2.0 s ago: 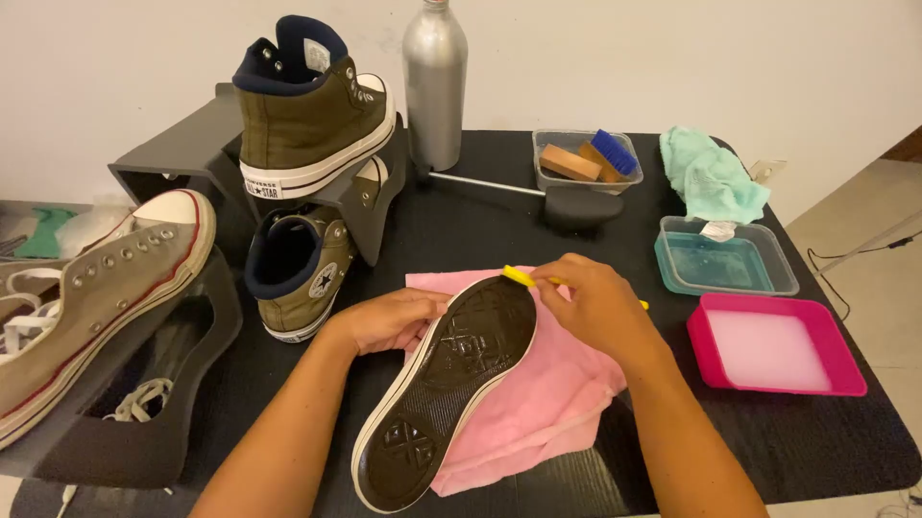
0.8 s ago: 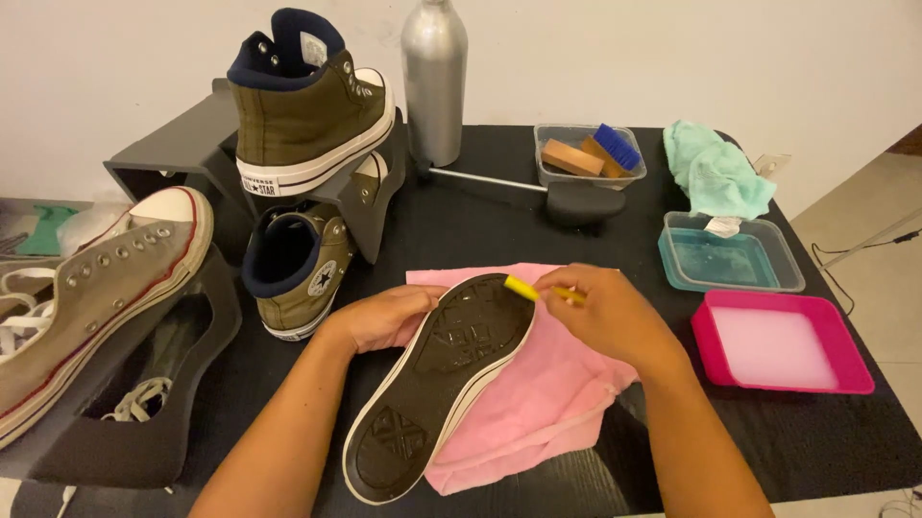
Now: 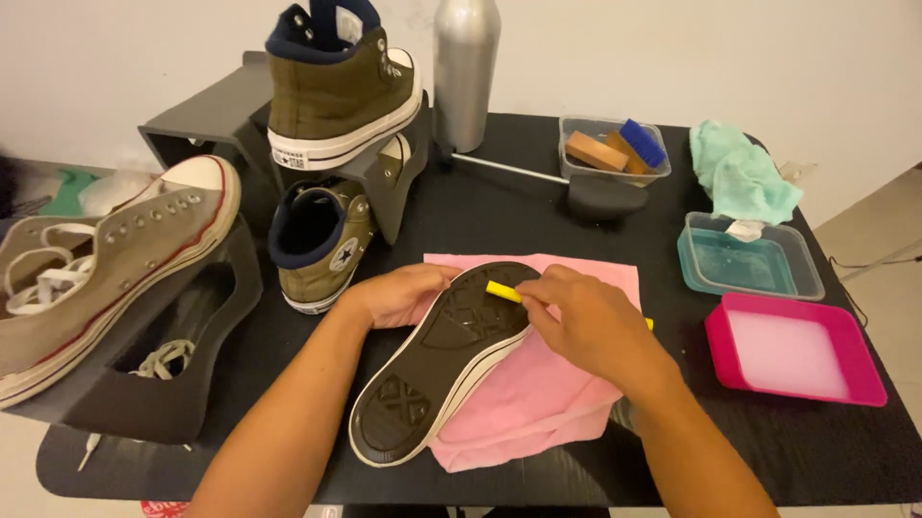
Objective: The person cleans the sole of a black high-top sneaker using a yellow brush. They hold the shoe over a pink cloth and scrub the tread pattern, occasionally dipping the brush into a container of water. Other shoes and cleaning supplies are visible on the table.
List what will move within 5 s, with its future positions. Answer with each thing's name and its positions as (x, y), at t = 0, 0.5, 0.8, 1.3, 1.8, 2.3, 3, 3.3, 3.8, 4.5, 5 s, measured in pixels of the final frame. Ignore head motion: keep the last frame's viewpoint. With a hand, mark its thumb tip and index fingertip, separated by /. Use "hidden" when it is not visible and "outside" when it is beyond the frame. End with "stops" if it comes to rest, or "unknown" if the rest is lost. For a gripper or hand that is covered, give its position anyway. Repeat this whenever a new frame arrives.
black high-top sneaker: (445, 357) (467, 272) (443, 224) (447, 237) (427, 247) (426, 244) (424, 246) (429, 244) stops
yellow toothbrush: (562, 307) (623, 219) (573, 252) (542, 273) (531, 291) (537, 301) (535, 312) (538, 315) (519, 319) (528, 329) (514, 323)
left hand: (456, 287)/(484, 274) (418, 231)/(421, 185) (395, 224)/(369, 167) (402, 260)/(423, 203) (305, 223)/(411, 178) (338, 209)/(420, 175) (344, 215)/(429, 175) (347, 221)/(412, 188) (347, 215)/(406, 180) stops
right hand: (534, 307)/(516, 297) (613, 211)/(608, 196) (552, 249)/(542, 233) (522, 274)/(513, 267) (506, 300)/(493, 295) (508, 314)/(499, 315) (507, 327)/(492, 330) (505, 328)/(496, 331) (489, 332)/(480, 339) (498, 343)/(489, 350) (490, 337)/(475, 342)

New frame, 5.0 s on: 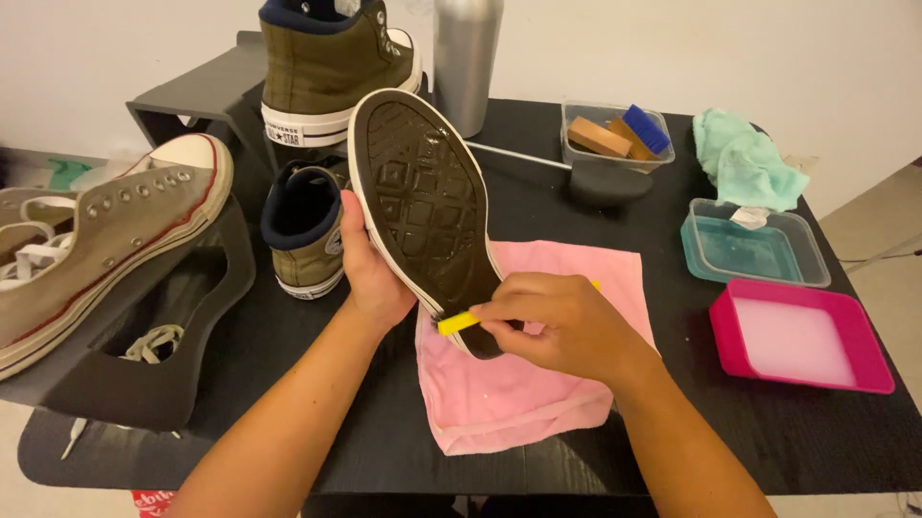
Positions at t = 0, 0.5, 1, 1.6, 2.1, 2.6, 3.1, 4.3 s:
yellow toothbrush: (516, 307) (524, 331) (539, 305) (542, 310) (540, 303) (540, 287) (541, 297) (549, 303)
right hand: (490, 321)/(475, 326) (494, 353)/(491, 358) (503, 317)/(498, 324) (507, 325)/(499, 325) (509, 316)/(493, 314) (511, 295)/(496, 286) (507, 312)/(494, 312) (512, 319)/(504, 319)

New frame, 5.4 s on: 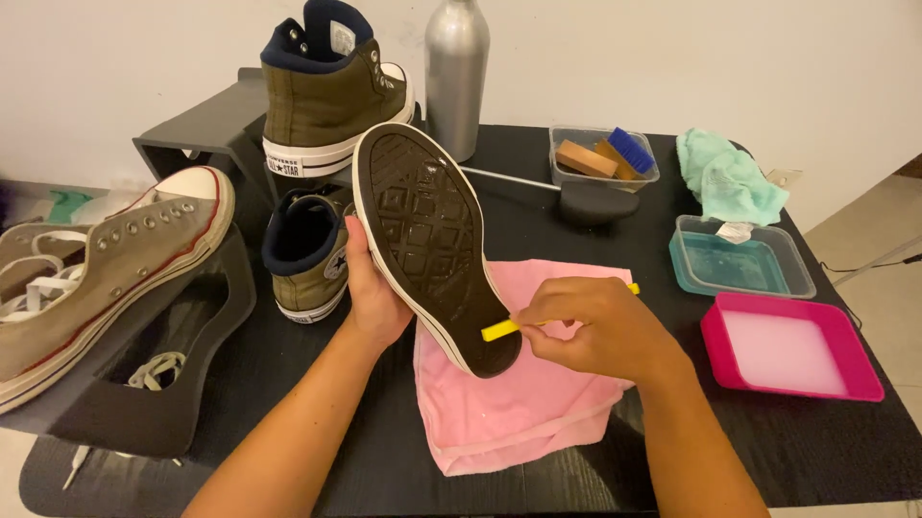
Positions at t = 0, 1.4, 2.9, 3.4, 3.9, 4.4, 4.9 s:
black high-top sneaker: (431, 248) (447, 247) (469, 250) (487, 254) (497, 251) (517, 249) (523, 253)
yellow toothbrush: (558, 311) (565, 295) (573, 273) (599, 257) (612, 225) (629, 217) (636, 187)
left hand: (348, 217)/(414, 188) (364, 211)/(423, 196) (348, 54)/(475, 128) (385, 54)/(510, 131) (407, 47)/(512, 134) (436, 48)/(548, 145) (429, 55)/(556, 144)
right hand: (525, 330)/(519, 338) (526, 312)/(519, 313) (540, 289)/(519, 297) (550, 281)/(548, 288) (561, 242)/(550, 231) (589, 229)/(580, 212) (594, 191)/(583, 168)

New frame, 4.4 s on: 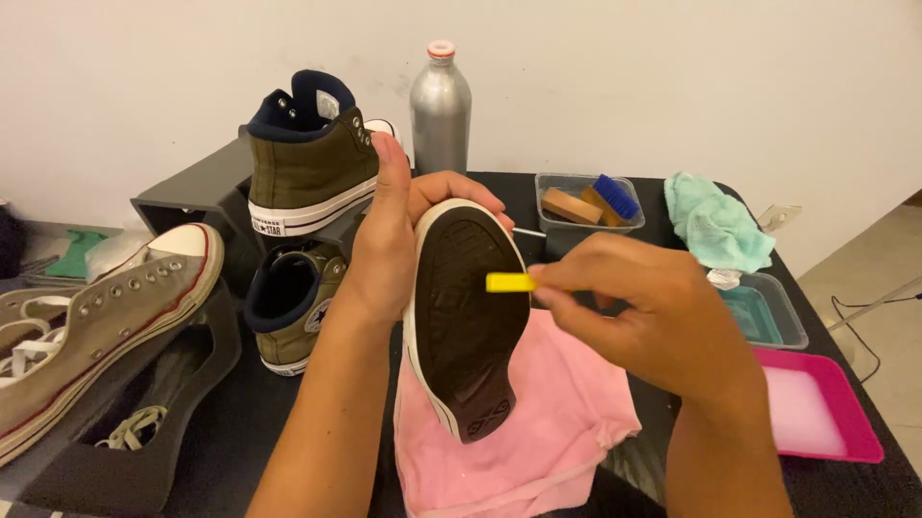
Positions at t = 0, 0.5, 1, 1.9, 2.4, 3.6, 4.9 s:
black high-top sneaker: (467, 317) (473, 320) (473, 319) (470, 307) (466, 306) (462, 303) (466, 295)
yellow toothbrush: (576, 283) (580, 256) (568, 286) (544, 287) (540, 306) (535, 305) (536, 340)
left hand: (380, 137)/(498, 214) (374, 143)/(505, 213) (377, 152)/(512, 203) (355, 151)/(507, 197) (357, 148)/(498, 197) (382, 133)/(492, 194) (395, 136)/(495, 188)
right hand: (540, 294)/(530, 278) (541, 260)/(529, 237) (526, 302)/(513, 289) (516, 305)/(496, 283) (483, 330)/(485, 322) (503, 314)/(481, 309) (493, 368)/(487, 370)

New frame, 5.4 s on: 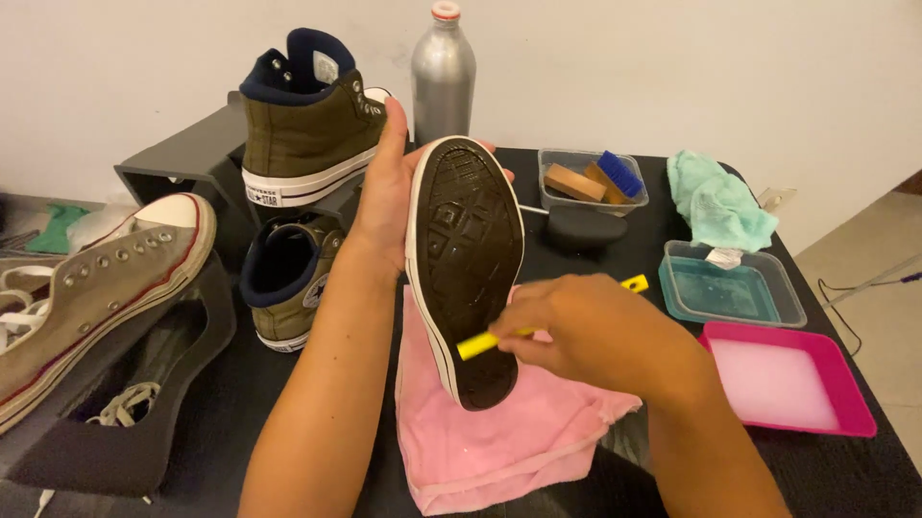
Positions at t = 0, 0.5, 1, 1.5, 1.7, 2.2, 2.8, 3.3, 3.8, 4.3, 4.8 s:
yellow toothbrush: (549, 318) (539, 307) (539, 345) (536, 369) (540, 352) (543, 361) (543, 383) (544, 374) (555, 345) (564, 358) (558, 380)
left hand: (390, 101)/(491, 159) (392, 100)/(487, 160) (395, 101)/(481, 166) (389, 102)/(483, 168) (390, 105)/(483, 164) (386, 102)/(482, 163) (387, 102)/(480, 161) (385, 104)/(476, 162) (389, 108)/(478, 164) (386, 106)/(474, 164) (381, 106)/(467, 164)
right hand: (507, 346)/(500, 346) (493, 325)/(485, 329) (497, 349)/(499, 356) (503, 387)/(496, 391) (502, 359)/(495, 361) (503, 376)/(498, 378) (518, 408)/(511, 412) (513, 396)/(506, 403) (522, 360)/(511, 354) (530, 376)/(537, 384) (527, 405)/(521, 402)

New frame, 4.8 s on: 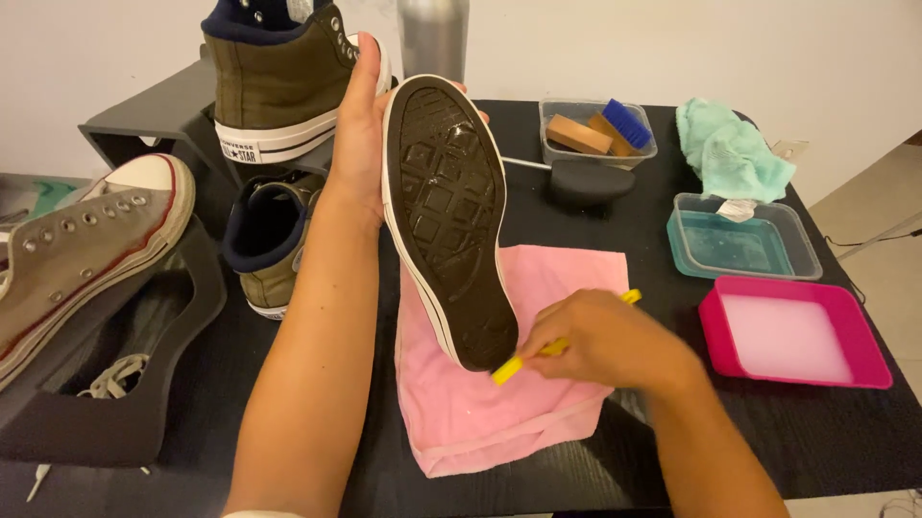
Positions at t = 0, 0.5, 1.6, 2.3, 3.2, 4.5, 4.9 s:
black high-top sneaker: (448, 220) (446, 221) (468, 225) (474, 228) stops
yellow toothbrush: (563, 340) (548, 351) (567, 293) (580, 290) (597, 284) (597, 271) (602, 221)
left hand: (361, 33)/(462, 103) (361, 37)/(460, 101) (398, 29)/(498, 103) (410, 33)/(508, 102) (420, 25)/(496, 105) (421, 32)/(521, 100) (421, 37)/(513, 105)
right hand: (531, 365)/(525, 363) (518, 373)/(511, 374) (525, 308)/(529, 305) (540, 304)/(548, 298) (548, 281)/(549, 279) (548, 281)/(552, 292) (564, 244)/(556, 231)

